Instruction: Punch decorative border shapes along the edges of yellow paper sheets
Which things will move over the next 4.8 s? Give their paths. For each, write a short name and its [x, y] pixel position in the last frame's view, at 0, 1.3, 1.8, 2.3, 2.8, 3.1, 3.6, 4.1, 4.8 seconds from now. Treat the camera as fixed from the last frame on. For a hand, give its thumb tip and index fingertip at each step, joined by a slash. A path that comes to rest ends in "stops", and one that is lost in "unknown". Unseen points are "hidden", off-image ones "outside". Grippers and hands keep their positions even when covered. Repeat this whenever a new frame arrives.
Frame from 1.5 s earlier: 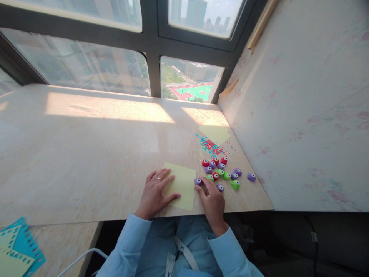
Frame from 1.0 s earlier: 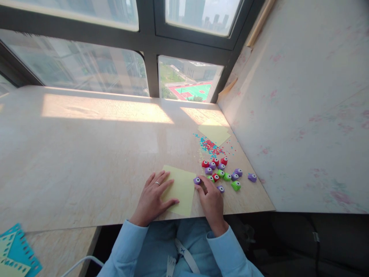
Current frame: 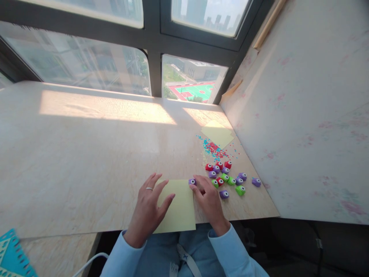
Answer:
left hand: [170, 195]/[169, 183] [178, 180]/[179, 169] unknown
right hand: [194, 184]/[192, 176] [194, 186]/[192, 181] [194, 182]/[191, 177] [193, 184]/[192, 178] [194, 183]/[192, 177] [193, 183]/[192, 177] [196, 179]/[196, 177] [192, 175]/[198, 176] [190, 178]/[195, 175]

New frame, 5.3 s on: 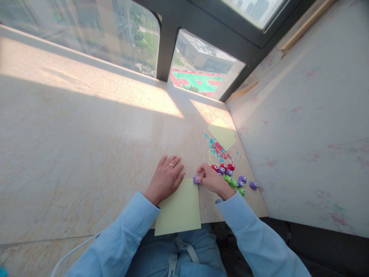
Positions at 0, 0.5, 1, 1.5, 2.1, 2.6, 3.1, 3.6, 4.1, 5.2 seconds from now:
yellow paper sheet: [179, 205] [179, 205] [179, 205] [179, 205] [179, 205] [179, 205] [179, 205] [179, 205] [183, 203] [190, 194]
purple craft punch: [197, 180] [197, 180] [202, 178] [200, 173] [193, 174] [176, 176] [157, 175] [152, 176] stops
left hand: [184, 173]/[184, 170] [185, 177]/[184, 171] [185, 181]/[183, 171] [181, 169]/[183, 168] [186, 170]/[183, 162] [179, 184]/[178, 173] [156, 178]/[159, 173] [162, 193]/[152, 192] [170, 216]/[174, 185] [158, 177]/[157, 164]
right hand: [197, 180]/[198, 173] [199, 179]/[197, 175] [206, 178]/[200, 175] [200, 174]/[198, 168] [197, 176]/[191, 169] [192, 181]/[188, 169] [198, 195]/[198, 180] [202, 201]/[202, 187] [209, 196]/[207, 189] [205, 183]/[200, 181]

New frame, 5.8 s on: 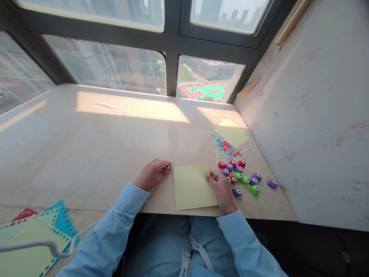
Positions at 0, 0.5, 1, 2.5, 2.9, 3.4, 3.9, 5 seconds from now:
left hand: [165, 170]/[172, 165] [165, 171]/[174, 166] [171, 170]/[175, 165] [172, 167]/[174, 166] [172, 168]/[174, 167] [171, 170]/[172, 168] [170, 168]/[172, 166] [175, 162]/[172, 165]
right hand: [204, 174]/[201, 171] [204, 174]/[200, 171] [202, 173]/[198, 172] [195, 183]/[187, 178] [194, 182]/[186, 178] [196, 182]/[188, 179] [196, 180]/[190, 179] [198, 179]/[194, 175]

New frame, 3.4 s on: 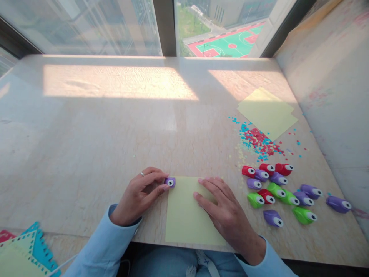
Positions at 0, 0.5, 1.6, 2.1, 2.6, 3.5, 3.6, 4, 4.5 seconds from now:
purple craft punch: [170, 182] [170, 179] [171, 180] [172, 181] [172, 181] [172, 178] [171, 177] [169, 177] [134, 163]
left hand: [167, 184]/[169, 179] [166, 180]/[169, 176] [173, 174]/[169, 175] [175, 178]/[170, 178] [175, 178]/[170, 177] [170, 179]/[171, 174] [170, 179]/[171, 175] [176, 177]/[170, 176] [132, 160]/[135, 161]
right hand: [206, 201]/[194, 197] [206, 201]/[196, 197] [210, 203]/[202, 196] [205, 202]/[198, 195] [205, 203]/[198, 195] [213, 204]/[203, 196] [212, 204]/[202, 196] [210, 201]/[202, 197] [213, 200]/[203, 196]

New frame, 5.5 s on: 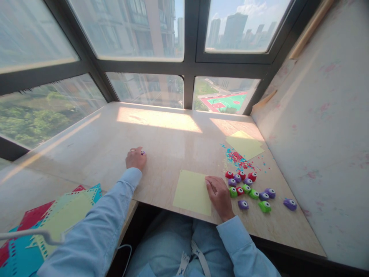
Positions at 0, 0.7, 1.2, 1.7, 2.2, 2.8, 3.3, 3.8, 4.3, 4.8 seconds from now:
green craft punch: [233, 192] [233, 192] [233, 192] [233, 192] [233, 192] [233, 192] [233, 192] [223, 187] [210, 180] [209, 176]
left hand: [145, 154]/[143, 149] [169, 161]/[167, 160] [196, 159]/[200, 160] [189, 157]/[189, 159] [196, 180]/[197, 172] [192, 176]/[194, 171] [191, 177]/[192, 171] [192, 188]/[195, 182] [201, 184]/[198, 175] [201, 184]/[199, 177]
right hand: [208, 182]/[204, 179] [208, 182]/[204, 179] [210, 180]/[205, 178] [210, 180]/[205, 178] [223, 190]/[220, 188] [217, 179]/[214, 173] [237, 195]/[237, 190] [225, 188]/[223, 187] [213, 181]/[208, 178] [213, 177]/[208, 171]

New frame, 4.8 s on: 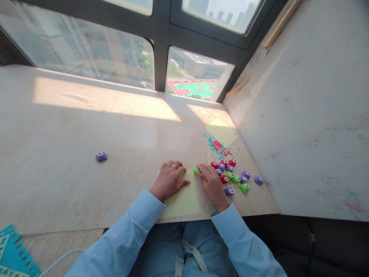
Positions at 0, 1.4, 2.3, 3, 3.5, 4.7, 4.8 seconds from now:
right hand: [201, 172]/[195, 166] [198, 172]/[195, 165] [198, 175]/[194, 171] [210, 173]/[212, 163] [209, 174]/[211, 161] [202, 170]/[207, 163] [204, 173]/[208, 165]

